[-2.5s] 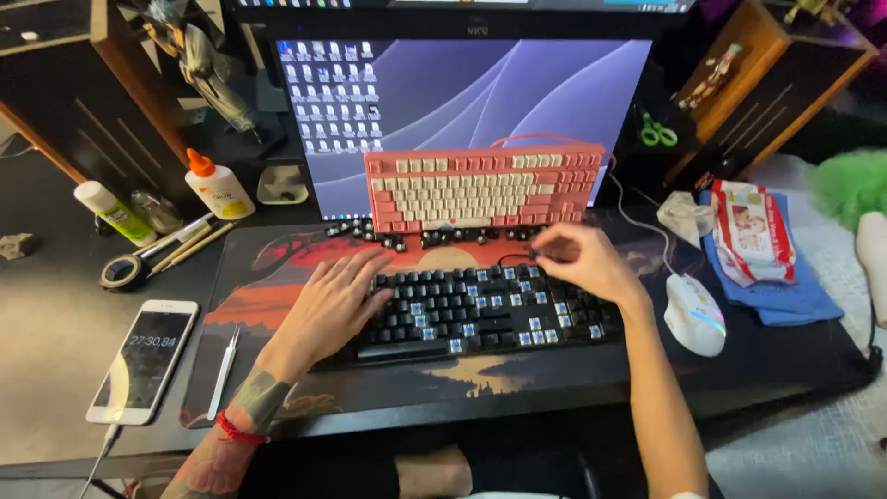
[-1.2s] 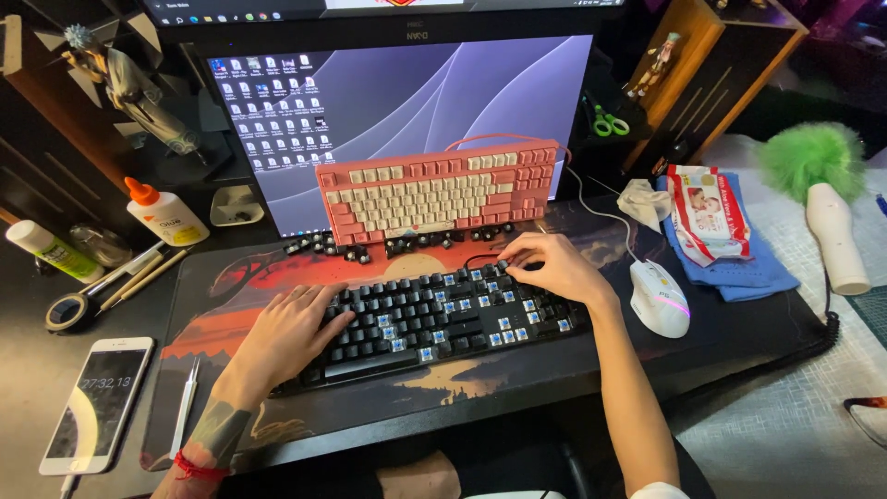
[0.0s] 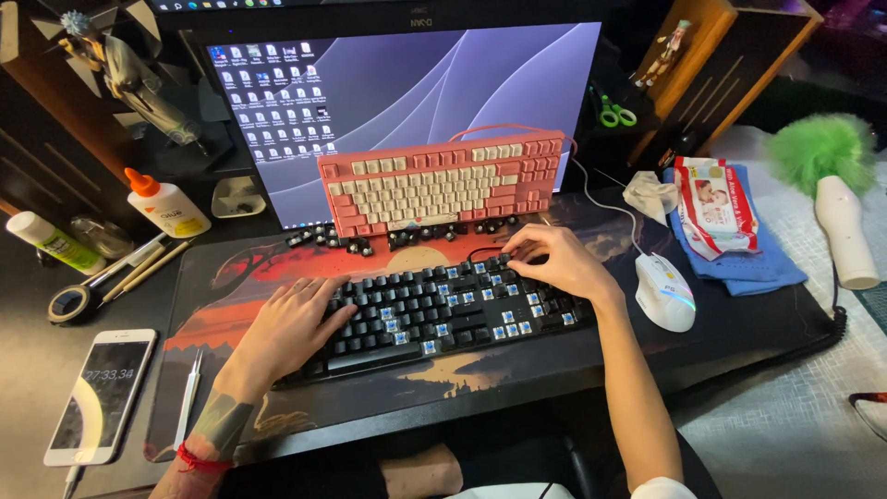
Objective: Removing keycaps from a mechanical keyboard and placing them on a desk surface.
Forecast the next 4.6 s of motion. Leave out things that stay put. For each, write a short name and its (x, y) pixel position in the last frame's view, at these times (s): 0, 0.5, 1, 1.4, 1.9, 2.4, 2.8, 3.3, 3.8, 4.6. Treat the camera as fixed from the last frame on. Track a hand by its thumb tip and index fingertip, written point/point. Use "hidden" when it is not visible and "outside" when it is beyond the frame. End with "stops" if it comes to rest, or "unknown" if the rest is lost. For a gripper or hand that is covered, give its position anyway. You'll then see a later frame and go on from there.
black keycap: (504, 258) (504, 256) (504, 255) (504, 254) (500, 254) (482, 263) (479, 264) (483, 264) hidden hidden
black keycap: hidden hidden hidden hidden hidden hidden hidden hidden (447, 228) (404, 234)
left hand: (349, 309)/(346, 282) (349, 308)/(346, 283) (347, 309)/(344, 283) (348, 309)/(345, 283) (350, 309)/(346, 282) (351, 309)/(346, 281) (349, 305)/(346, 279) (350, 306)/(348, 279) (350, 301)/(346, 279) (351, 288)/(347, 269)
right hand: (510, 266)/(504, 252) (510, 266)/(505, 252) (510, 262)/(507, 250) (511, 259)/(505, 247) (505, 260)/(497, 242) (484, 273)/(481, 264) (486, 274)/(485, 272) (496, 265)/(486, 274) (450, 248)/(447, 238) (407, 236)/(396, 223)

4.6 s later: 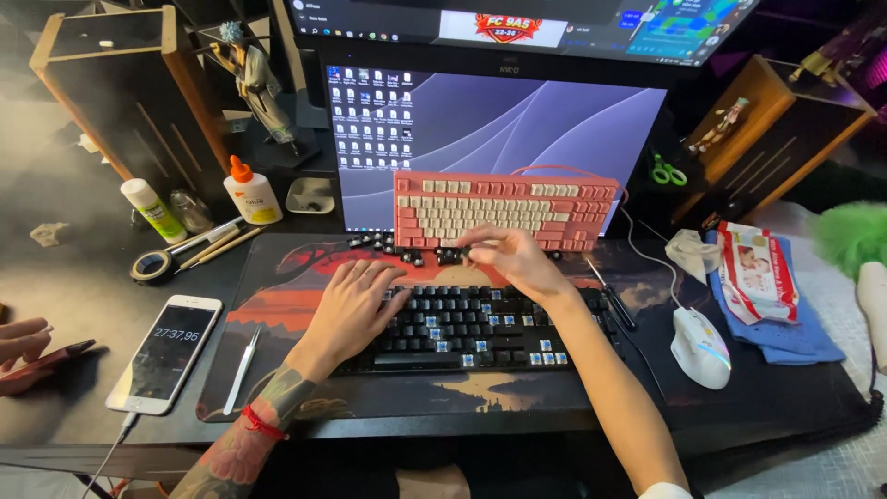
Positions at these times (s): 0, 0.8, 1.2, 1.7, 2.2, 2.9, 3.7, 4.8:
black keycap: (464, 251) (521, 231) (506, 235) (442, 305) (433, 322) (431, 320) (430, 320) (405, 277)
left hand: (405, 294)/(403, 276) (401, 295)/(398, 293) (397, 294)/(398, 290) (397, 294)/(399, 290) (397, 294)/(399, 290) (396, 295)/(398, 291) (398, 295)/(398, 292) (404, 284)/(405, 260)
right hand: (467, 253)/(458, 240) (530, 240)/(516, 214) (509, 245)/(502, 214) (448, 318)/(437, 301) (435, 326)/(432, 321) (437, 321)/(432, 314) (434, 327)/(446, 331) (410, 275)/(400, 268)

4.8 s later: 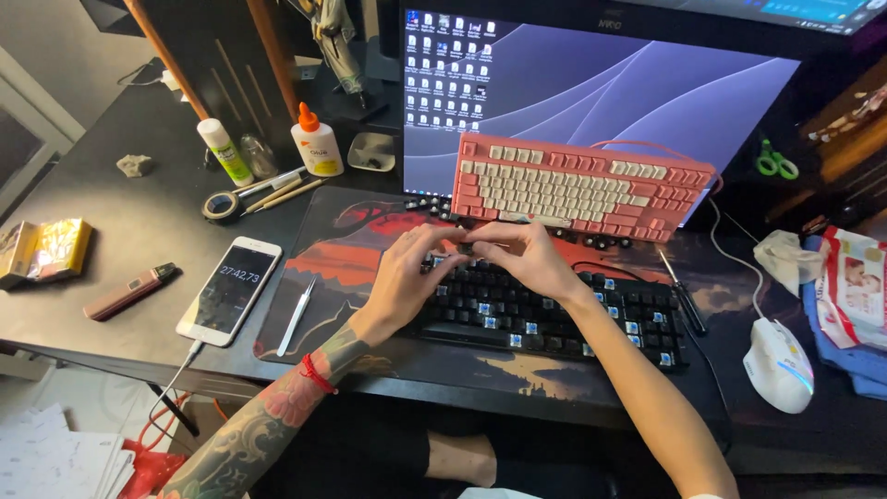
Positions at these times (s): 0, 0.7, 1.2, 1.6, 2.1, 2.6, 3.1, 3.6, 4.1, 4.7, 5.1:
black keycap: (464, 248) (462, 260) (468, 249) (415, 254) (414, 259) (413, 262) (409, 258) (408, 260) hidden hidden hidden
black keycap: hidden hidden hidden hidden hidden hidden hidden hidden hidden (466, 229) (437, 229)
left hand: (463, 256)/(467, 231) (468, 269)/(462, 239) (403, 209)/(408, 233) (392, 201)/(411, 239) (390, 207)/(406, 239) (398, 209)/(415, 242) (399, 213)/(412, 243) (400, 213)/(416, 245) (419, 238)/(415, 241) (427, 246)/(428, 239) (432, 234)/(442, 220)
right hand: (470, 247)/(460, 238) (463, 275)/(449, 247) (464, 261)/(462, 237) (412, 262)/(409, 248) (411, 262)/(409, 256) (418, 265)/(411, 265) (416, 260)/(414, 259) (413, 266)/(419, 265) (447, 251)/(430, 254) (469, 244)/(473, 239) (441, 229)/(430, 216)

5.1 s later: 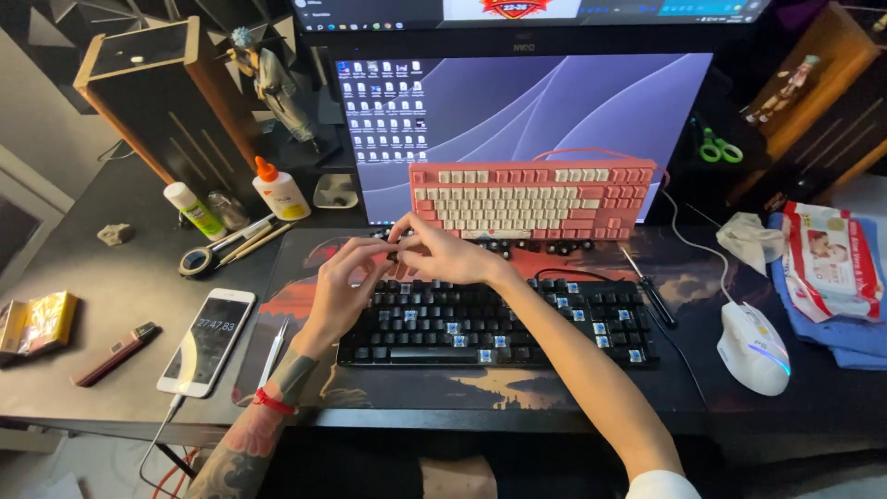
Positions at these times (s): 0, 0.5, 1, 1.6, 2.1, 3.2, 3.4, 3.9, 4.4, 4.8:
black keycap: (394, 255) (388, 250) (384, 250) (401, 250) (419, 255) (644, 315) (617, 324) (601, 323) stops
left hand: (389, 261)/(395, 246) (383, 256)/(387, 238) (384, 258)/(378, 243) (375, 250)/(384, 242) (351, 253)/(366, 237) (375, 277)/(381, 279) stops
right hand: (398, 255)/(387, 244) (402, 249)/(382, 241) (399, 262)/(377, 241) (409, 259)/(400, 246) (429, 260)/(420, 249) (652, 325)/(648, 318) (622, 331)/(619, 326) (610, 332)/(606, 329) (607, 344)/(600, 330) (600, 339)/(606, 338)

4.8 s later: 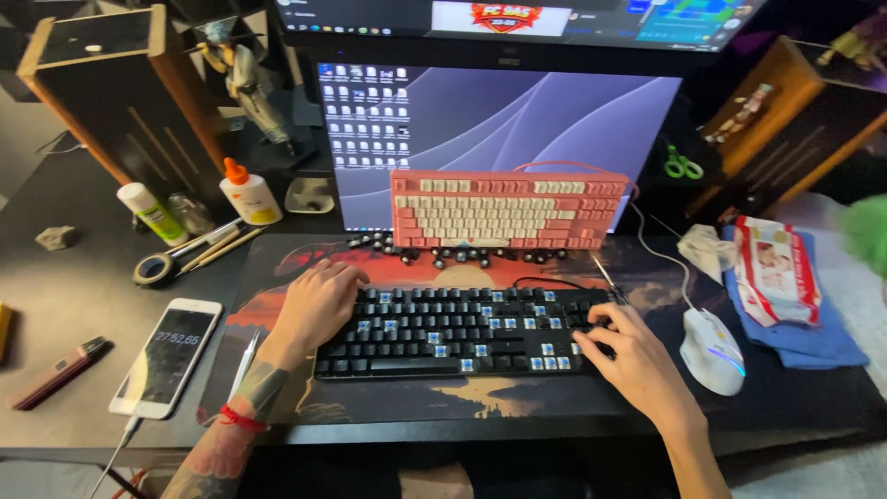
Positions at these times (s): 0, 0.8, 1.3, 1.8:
right hand: (579, 345)/(583, 343) (496, 278)/(493, 263) (498, 245)/(494, 241) (511, 242)/(499, 225)

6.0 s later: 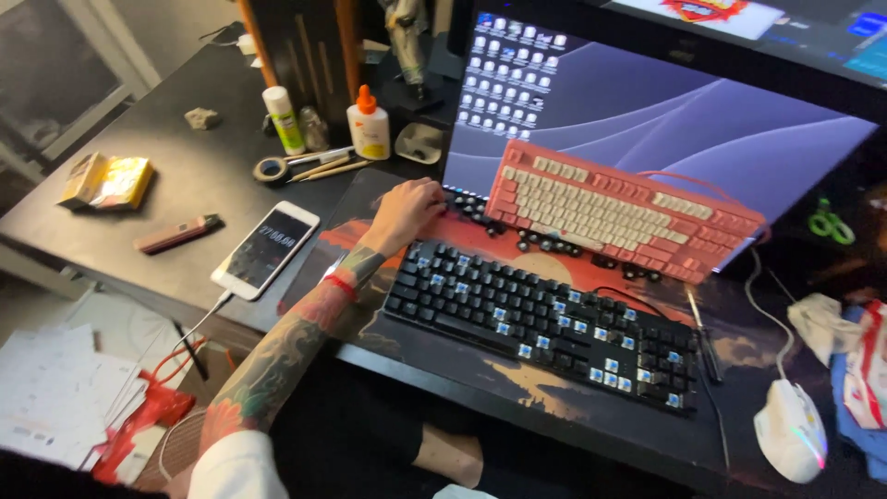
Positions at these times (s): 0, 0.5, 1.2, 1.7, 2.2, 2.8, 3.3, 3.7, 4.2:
black keycap: (448, 204) (478, 206) (521, 262) (559, 304) (531, 351) stops
left hand: (437, 207)/(440, 200) (470, 205)/(476, 200) (519, 269)/(523, 270) (500, 254)/(494, 263) (430, 185)/(441, 221) (442, 195)/(440, 233) (451, 205)/(450, 240) (461, 216)/(452, 245) (467, 220)/(445, 246)

